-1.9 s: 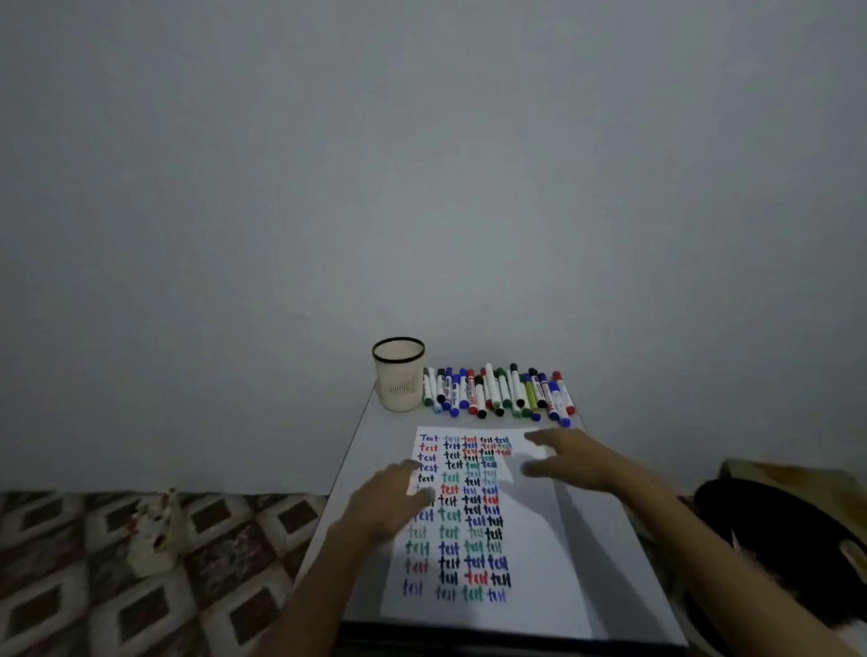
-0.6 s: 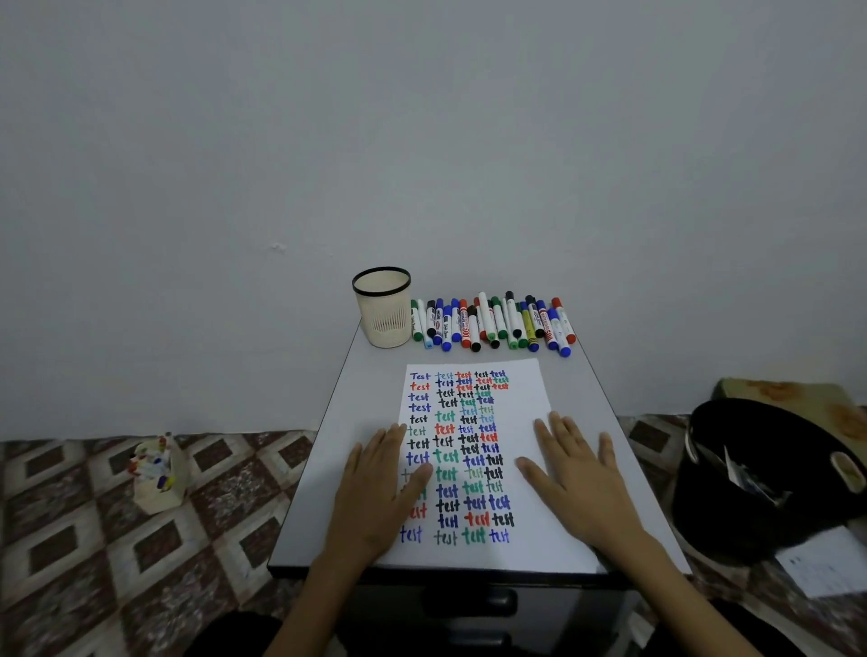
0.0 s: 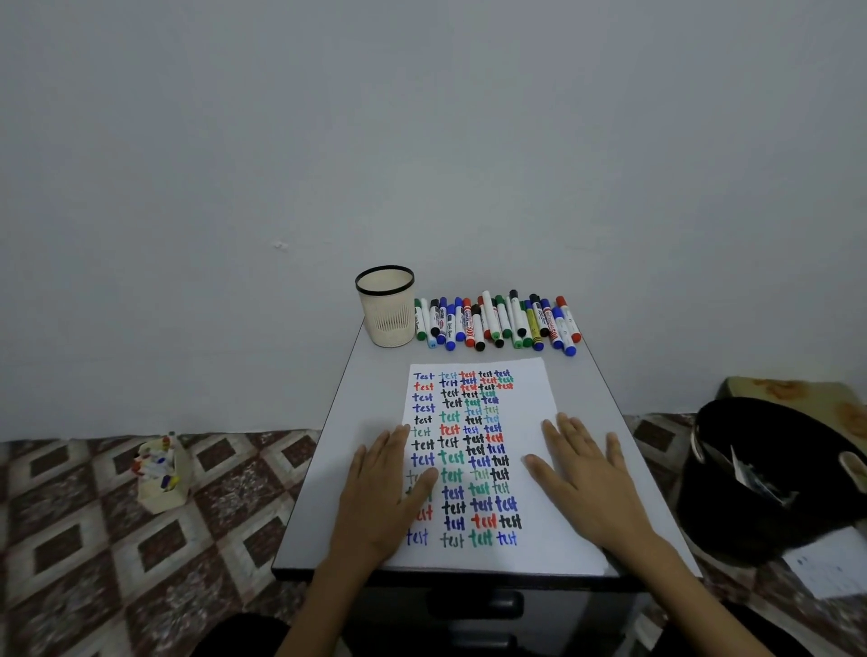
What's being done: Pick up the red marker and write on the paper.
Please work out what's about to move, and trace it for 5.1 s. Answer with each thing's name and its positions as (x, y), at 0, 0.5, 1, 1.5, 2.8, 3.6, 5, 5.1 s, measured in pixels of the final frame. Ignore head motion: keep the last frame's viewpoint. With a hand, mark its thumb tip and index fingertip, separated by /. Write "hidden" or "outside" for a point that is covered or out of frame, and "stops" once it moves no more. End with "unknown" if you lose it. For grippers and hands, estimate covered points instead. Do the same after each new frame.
white marker with red end: (569, 321) (569, 321) (569, 321) (571, 323) (519, 450) (552, 486) (542, 354) (543, 355)
red marker cap: (561, 302) (561, 302) (561, 302) (566, 306) (470, 471) hidden (451, 457) (451, 456)
left hand: (431, 468)/(404, 418) (404, 436)/(392, 401) (408, 434)/(398, 404) (409, 438)/(397, 406) (493, 481)/(492, 446) (527, 504)/(532, 509) (465, 466)/(470, 444) (467, 467)/(471, 442)
right hand: (530, 454)/(548, 413) (569, 375)/(582, 350) (568, 349)/(572, 332) (568, 348)/(573, 340) (548, 429)/(535, 428) (537, 463)/(548, 480) (505, 366)/(519, 362) (506, 369)/(520, 364)

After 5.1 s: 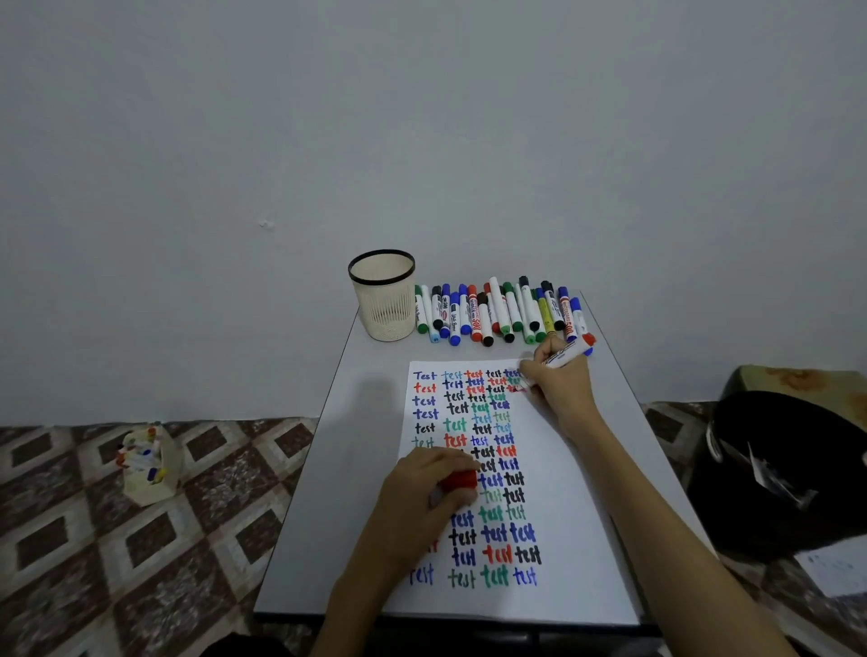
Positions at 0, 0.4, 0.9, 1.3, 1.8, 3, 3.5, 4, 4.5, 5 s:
white marker with red end: (562, 356) (551, 361) (551, 360) (555, 359) (558, 359) (575, 374) (545, 443) (499, 456) (506, 471) (507, 471)
red marker cap: (459, 481) (458, 478) (459, 478) (457, 480) (456, 480) (456, 479) (447, 475) (430, 468) (440, 483) (442, 483)
left hand: (477, 488)/(480, 458) (477, 487)/(480, 458) (477, 487)/(479, 458) (478, 487)/(478, 457) (477, 487)/(479, 457) (475, 484)/(477, 455) (465, 472)/(459, 445) (448, 468)/(443, 443) (455, 485)/(451, 458) (455, 485)/(451, 459)
right hand: (519, 370)/(536, 366) (513, 378)/(526, 372) (513, 375)/(526, 369) (517, 375)/(533, 369) (522, 373)/(540, 364) (535, 355)/(544, 359) (531, 399)/(542, 431) (490, 454)/(495, 451) (479, 478)/(481, 460) (480, 471)/(481, 460)

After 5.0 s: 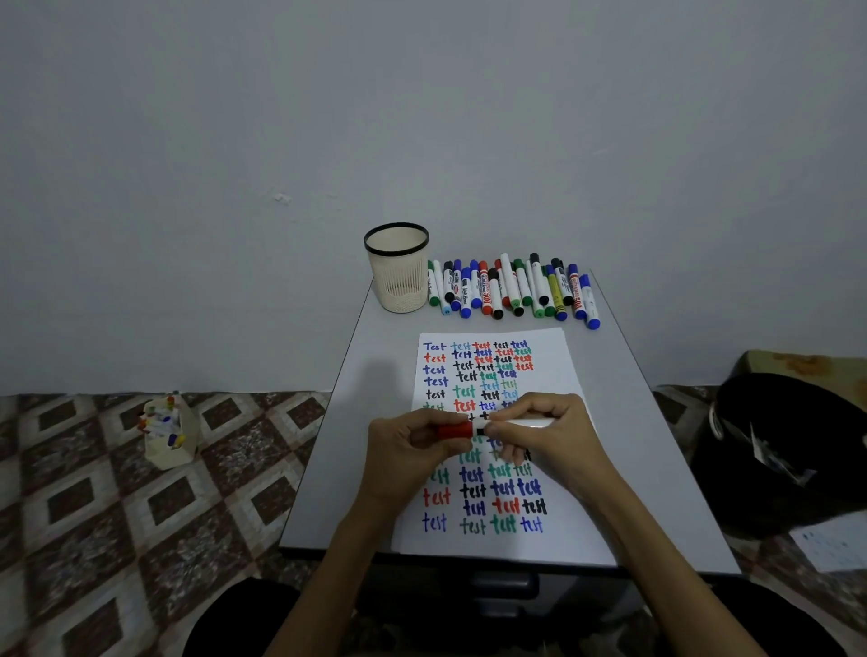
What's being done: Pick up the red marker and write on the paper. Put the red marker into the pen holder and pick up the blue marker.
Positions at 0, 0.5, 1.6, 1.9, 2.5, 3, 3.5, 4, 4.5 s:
white marker with red end: (515, 425) (499, 377) (401, 264) stops
red marker cap: (455, 429) (460, 381) (401, 234) stops
blue marker with black lettering: (589, 302) (589, 302) (589, 302) (589, 302) (591, 304) (531, 385) (533, 429) (523, 420) (601, 354)
blue marker cap: (584, 280) (584, 280) (584, 280) (584, 280) (585, 283) (481, 402) (477, 445) (468, 455) (470, 441)
left hand: (465, 442)/(462, 418) (462, 419)/(430, 377) (458, 408)/(432, 371) (452, 415)/(432, 372) (456, 413)/(437, 376) (472, 416)/(437, 366) (491, 444)/(494, 421) (491, 448)/(493, 421) (482, 437)/(490, 419)
right hand: (488, 428)/(490, 420) (501, 386)/(489, 360) (414, 233)/(408, 227) (482, 235)/(478, 213) (597, 320)/(602, 307) (566, 375)/(555, 365) (502, 420)/(499, 426) (494, 413)/(492, 430) (569, 338)/(568, 327)

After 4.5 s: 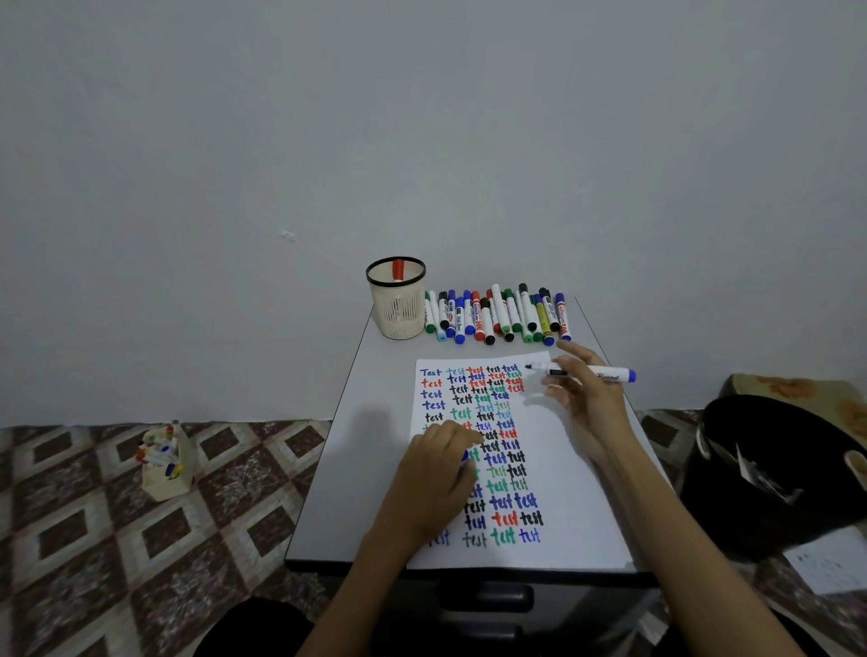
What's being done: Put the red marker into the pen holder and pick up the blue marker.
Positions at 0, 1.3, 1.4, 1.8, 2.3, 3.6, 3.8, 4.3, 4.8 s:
blue marker with black lettering: (584, 373) (542, 355) (544, 353) (540, 354) (544, 354) (548, 351) (563, 352) (538, 411) (516, 427)
blue marker cap: (466, 456) (468, 455) (469, 455) (468, 456) (469, 455) (467, 454) (466, 449) (458, 434) (458, 435)
left hand: (477, 452)/(484, 434) (477, 459)/(479, 444) (476, 459)/(479, 444) (478, 458)/(478, 444) (476, 458)/(478, 443) (476, 457)/(477, 440) (475, 451)/(478, 438) (463, 444)/(464, 423) (461, 444)/(461, 421)
right hand: (554, 359)/(554, 349) (509, 371)/(522, 367) (511, 368)/(522, 366) (512, 373)/(522, 370) (511, 369)/(523, 362) (519, 367)/(528, 358) (524, 343)/(545, 351) (526, 385)/(544, 404) (507, 417)/(521, 421)

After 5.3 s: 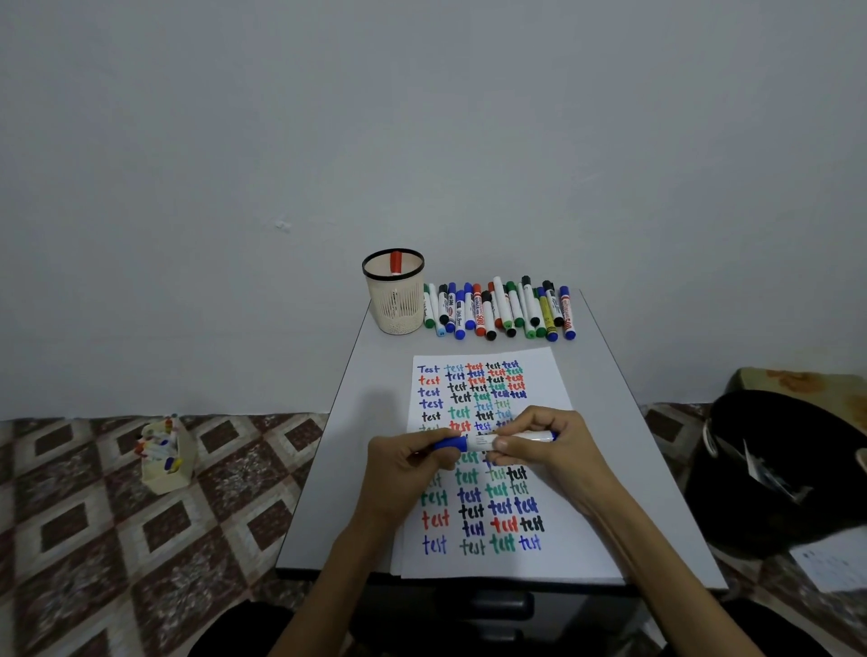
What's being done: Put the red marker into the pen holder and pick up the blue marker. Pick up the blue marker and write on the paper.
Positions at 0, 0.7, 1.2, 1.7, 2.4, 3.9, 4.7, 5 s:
blue marker with black lettering: (504, 439) (484, 404) (416, 201) (391, 293) stops
blue marker cap: (451, 444) (452, 414) (417, 168) (371, 270) stops
blue marker with red label: (566, 313) (566, 313) (566, 313) (566, 313) (567, 312) (513, 427) stops
dark blue marker cap: (564, 291) (564, 291) (564, 291) (564, 291) (562, 295) (460, 461) (459, 463) hidden
left hand: (453, 452)/(456, 430) (454, 436)/(442, 393) (451, 437)/(438, 406) (448, 437)/(443, 406) (449, 439)/(443, 408) (481, 450)/(485, 441) (480, 451)/(478, 432) (478, 453)/(480, 433)
right hand: (494, 448)/(497, 437) (484, 410)/(471, 399) (418, 207)/(423, 150) (411, 249)/(409, 251) (573, 330)/(576, 329) (496, 421)/(497, 410) (495, 423)/(497, 414) (489, 434)/(492, 419)

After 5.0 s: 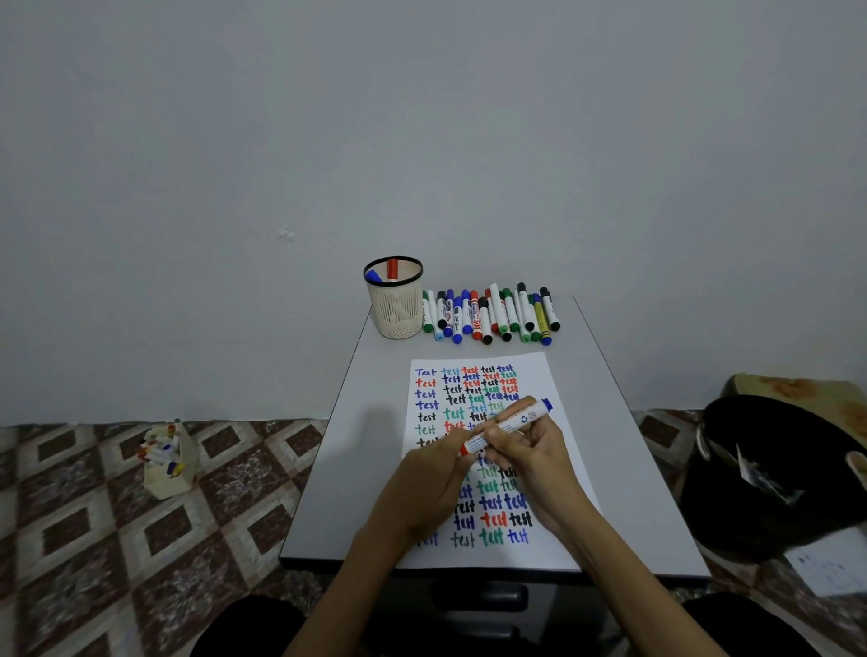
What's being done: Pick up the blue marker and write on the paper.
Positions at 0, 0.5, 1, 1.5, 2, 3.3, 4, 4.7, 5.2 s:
blue marker with red label: (507, 427) (501, 430) (502, 430) (528, 446) (549, 408) (546, 363) (542, 361) (556, 357) (553, 358)
dark blue marker cap: hidden hidden hidden hidden (457, 446) (439, 448) stops
left hand: (474, 447)/(477, 430) (477, 447)/(482, 440) (480, 450)/(475, 436) (510, 462)/(511, 458) (484, 447)/(494, 427) (456, 457)/(454, 440) stops
right hand: (485, 429)/(488, 417) (483, 430)/(485, 419) (481, 428)/(492, 420) (491, 436)/(523, 443) (515, 400)/(511, 396) (508, 381)/(523, 379) (508, 385)/(522, 383) (518, 378)/(532, 377) (520, 378)/(533, 376)

